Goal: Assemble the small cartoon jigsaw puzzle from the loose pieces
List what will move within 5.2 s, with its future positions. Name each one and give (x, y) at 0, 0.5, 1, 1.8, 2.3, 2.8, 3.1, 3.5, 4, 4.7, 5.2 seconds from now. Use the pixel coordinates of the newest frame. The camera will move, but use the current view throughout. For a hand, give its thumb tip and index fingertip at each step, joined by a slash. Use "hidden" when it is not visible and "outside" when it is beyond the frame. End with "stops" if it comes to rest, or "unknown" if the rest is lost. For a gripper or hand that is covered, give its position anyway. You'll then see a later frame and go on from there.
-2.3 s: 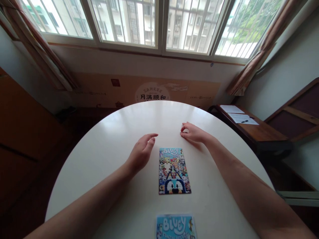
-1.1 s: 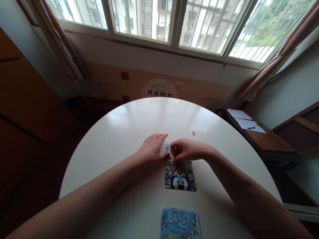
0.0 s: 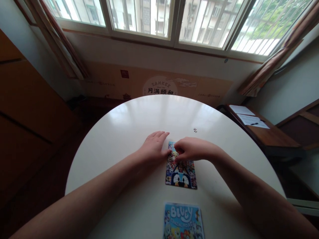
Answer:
small jigsaw piece: (195, 130) (195, 130) (197, 133) (196, 131) (197, 133) (197, 140) (196, 141) (187, 138) (176, 138) (178, 150) (181, 153)
left hand: (171, 150)/(170, 134) (179, 158)/(175, 136) (180, 159)/(177, 138) (172, 148)/(170, 133) (172, 148)/(170, 134) unknown
right hand: (176, 161)/(184, 156) (197, 134)/(199, 131) (201, 137)/(199, 135) (200, 132)/(194, 131) (200, 134)/(196, 134) (199, 143)/(198, 141) (201, 145)/(201, 144) (190, 143)/(190, 142) (177, 146)/(177, 145) (186, 148)/(185, 147) (186, 155)/(185, 155)

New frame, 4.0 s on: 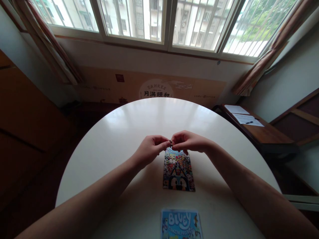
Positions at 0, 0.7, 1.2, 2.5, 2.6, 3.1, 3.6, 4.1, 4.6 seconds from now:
small jigsaw piece: (171, 143) (173, 154) (176, 158) (173, 159) (173, 159) hidden hidden hidden hidden
Bluey jigsaw puzzle: (178, 167) (178, 167) (178, 167) (178, 167) (178, 167) (178, 167) (181, 164) (177, 163) (198, 148)
left hand: (171, 144)/(171, 146) (171, 153)/(175, 150) (172, 157)/(175, 155) (169, 157)/(171, 146) (169, 158)/(171, 147) (167, 150)/(168, 142) (175, 159)/(171, 142) (161, 135)/(157, 127) (158, 135)/(156, 128)
right hand: (173, 150)/(173, 149) (183, 151)/(181, 150) (183, 159)/(182, 158) (175, 161)/(180, 159) (175, 161)/(180, 159) (178, 146)/(187, 146) (191, 123)/(196, 129) (175, 185)/(160, 176) (196, 165)/(185, 157)

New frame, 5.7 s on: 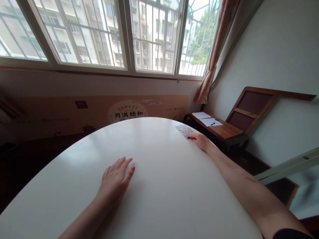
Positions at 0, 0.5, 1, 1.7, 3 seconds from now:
Bluey reference picture sheet: outside outside outside (203, 154) (206, 147)
right hand: (192, 138)/(186, 137) (179, 154)/(173, 153) outside (216, 158)/(209, 157) (233, 187)/(228, 168)

